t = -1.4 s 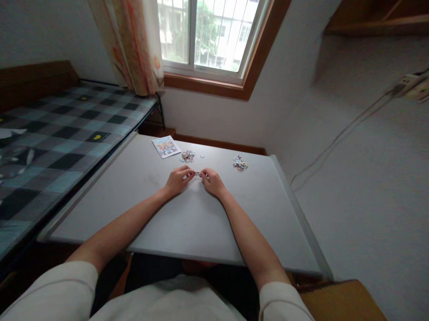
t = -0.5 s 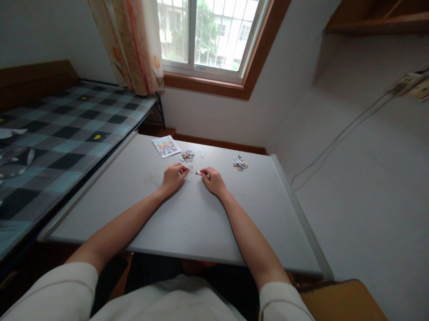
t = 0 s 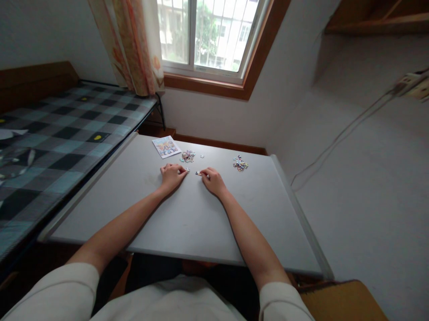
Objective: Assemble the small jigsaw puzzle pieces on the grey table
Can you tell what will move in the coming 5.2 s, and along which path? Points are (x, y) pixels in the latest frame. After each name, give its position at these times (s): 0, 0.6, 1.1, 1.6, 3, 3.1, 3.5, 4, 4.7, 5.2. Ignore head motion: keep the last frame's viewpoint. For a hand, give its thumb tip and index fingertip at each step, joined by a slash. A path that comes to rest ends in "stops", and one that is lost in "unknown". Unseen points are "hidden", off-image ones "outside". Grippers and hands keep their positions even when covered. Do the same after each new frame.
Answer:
left hand: (187, 171)/(185, 174) (189, 174)/(190, 173) (192, 177)/(193, 169) (194, 171)/(199, 171) (191, 168)/(192, 168) (193, 171)/(193, 171) (196, 175)/(196, 173) (192, 175)/(197, 174) (193, 176)/(198, 176) (192, 174)/(197, 171)

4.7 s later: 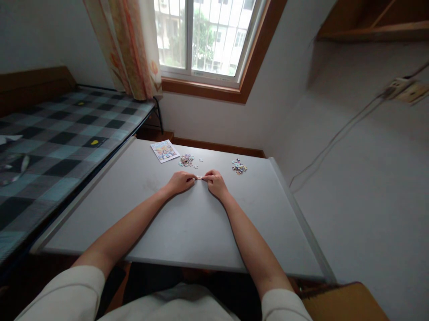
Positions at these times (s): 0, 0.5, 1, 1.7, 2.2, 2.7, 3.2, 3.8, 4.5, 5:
left hand: (192, 180)/(197, 179) (191, 178)/(196, 175) (198, 178)/(196, 168) (198, 178)/(196, 168) (197, 177)/(196, 169) (197, 177)/(196, 169) (197, 178)/(196, 169) (193, 172)/(191, 164) (181, 167)/(179, 164) (182, 169)/(178, 166)

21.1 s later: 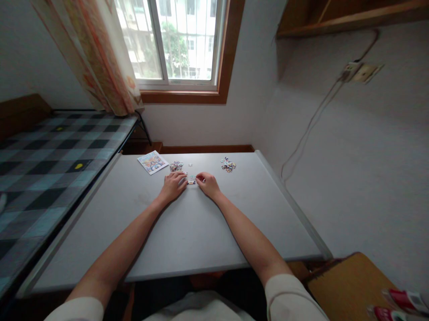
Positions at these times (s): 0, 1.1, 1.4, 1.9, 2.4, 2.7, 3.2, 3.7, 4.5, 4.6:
pale blue-green puzzle piece: (193, 178) (192, 179) (192, 179) (191, 180) (193, 177) (195, 171) (195, 166) stops
right hand: (196, 179)/(195, 180) (196, 180)/(195, 180) (196, 181)/(194, 181) (195, 181)/(193, 182) (196, 179)/(194, 180) (199, 170)/(197, 171) (199, 164)/(197, 166) stops

